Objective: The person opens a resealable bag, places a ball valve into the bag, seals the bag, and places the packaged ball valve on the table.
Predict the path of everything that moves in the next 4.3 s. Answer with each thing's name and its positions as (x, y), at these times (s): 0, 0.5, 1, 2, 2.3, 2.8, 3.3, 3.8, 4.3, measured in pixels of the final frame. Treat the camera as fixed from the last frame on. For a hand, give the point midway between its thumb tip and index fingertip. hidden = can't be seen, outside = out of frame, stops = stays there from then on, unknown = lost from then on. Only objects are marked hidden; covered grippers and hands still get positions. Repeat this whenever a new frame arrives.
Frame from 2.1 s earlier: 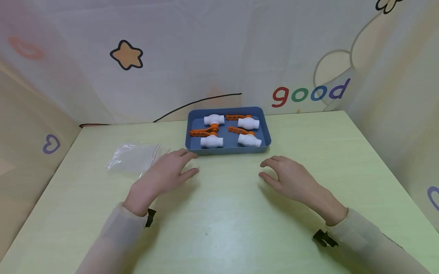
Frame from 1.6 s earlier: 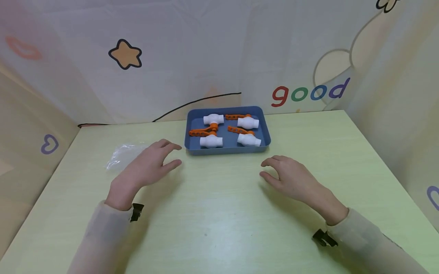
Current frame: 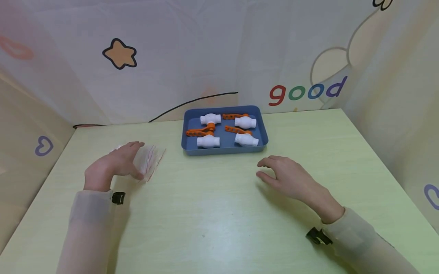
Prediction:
clear resealable plastic bag: (137, 160) (139, 158) (142, 156) (170, 156) (181, 158) (197, 163) (207, 169) (215, 173) (219, 171)
left hand: (152, 158) (155, 156) (159, 153) (185, 154) (196, 157) (213, 163) (223, 168) (230, 171) (230, 170)
right hand: (258, 169) (257, 170) (255, 169) (247, 166) (245, 166) (239, 167) (234, 168) (234, 171) (237, 169)

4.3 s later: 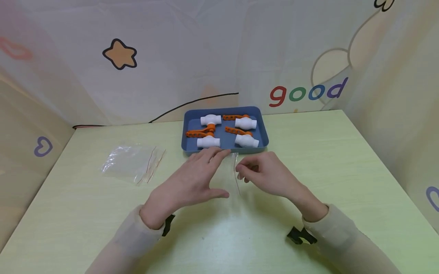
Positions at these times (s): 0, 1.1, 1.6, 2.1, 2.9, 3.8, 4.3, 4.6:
left hand: (230, 171) (225, 167) (226, 168) (227, 169) (220, 171) (226, 172) (226, 169) (225, 168)

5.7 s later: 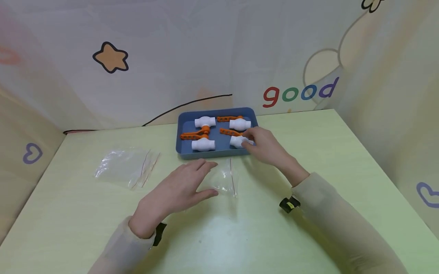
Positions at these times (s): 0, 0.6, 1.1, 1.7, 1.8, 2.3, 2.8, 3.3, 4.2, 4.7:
clear resealable plastic bag: (215, 178) (214, 179) (214, 178) (214, 178) (214, 178) (213, 176) (210, 175) (206, 172) (201, 168) (206, 171)
white ball valve with orange handle: (239, 141) (239, 141) (238, 140) (238, 134) (238, 134) (240, 137) (245, 138) (248, 144) (247, 152) (240, 158)
right hand: (243, 140) (242, 141) (241, 141) (241, 134) (242, 134) (246, 135) (253, 137) (258, 142) (258, 148) (251, 153)

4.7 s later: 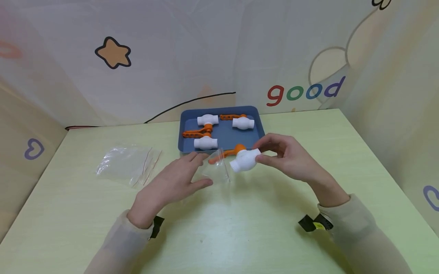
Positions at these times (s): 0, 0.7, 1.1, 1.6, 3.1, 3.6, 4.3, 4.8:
clear resealable plastic bag: (209, 170) (212, 172) (211, 173) (212, 173) (217, 171) (215, 169) stops
white ball valve with orange handle: (244, 158) (239, 163) (234, 168) (231, 170) (223, 171) (219, 167) stops
left hand: (213, 168) (219, 170) (221, 171) (222, 172) (227, 170) (221, 167) (222, 163) (225, 161)
right hand: (255, 152) (250, 159) (246, 165) (243, 168) (236, 168) (239, 166) (234, 164) (236, 163)

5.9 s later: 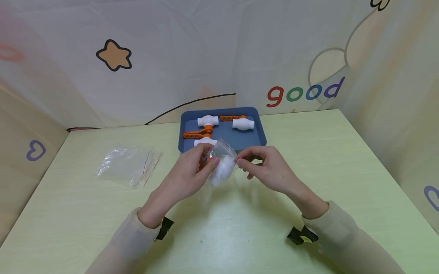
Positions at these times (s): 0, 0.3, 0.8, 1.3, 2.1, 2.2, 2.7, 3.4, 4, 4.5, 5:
clear resealable plastic bag: (217, 169) (217, 171) (221, 171) (225, 170) (226, 165) (226, 166) (226, 164) (232, 164) stops
white ball valve with orange handle: (221, 168) (222, 167) (227, 165) (228, 166) (229, 163) (229, 164) (231, 164) (237, 164) stops
right hand: (238, 161) (239, 158) (241, 154) (243, 152) (245, 148) (245, 148) (244, 150) stops

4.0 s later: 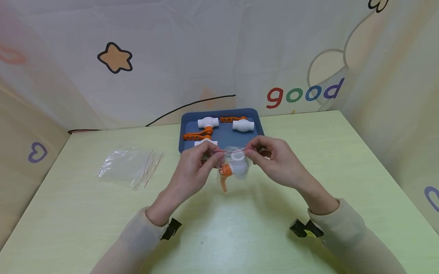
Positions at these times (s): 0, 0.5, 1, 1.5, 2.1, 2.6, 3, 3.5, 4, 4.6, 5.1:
right hand: (246, 152) (245, 152) (244, 153) (245, 154) (240, 155) (239, 157) stops

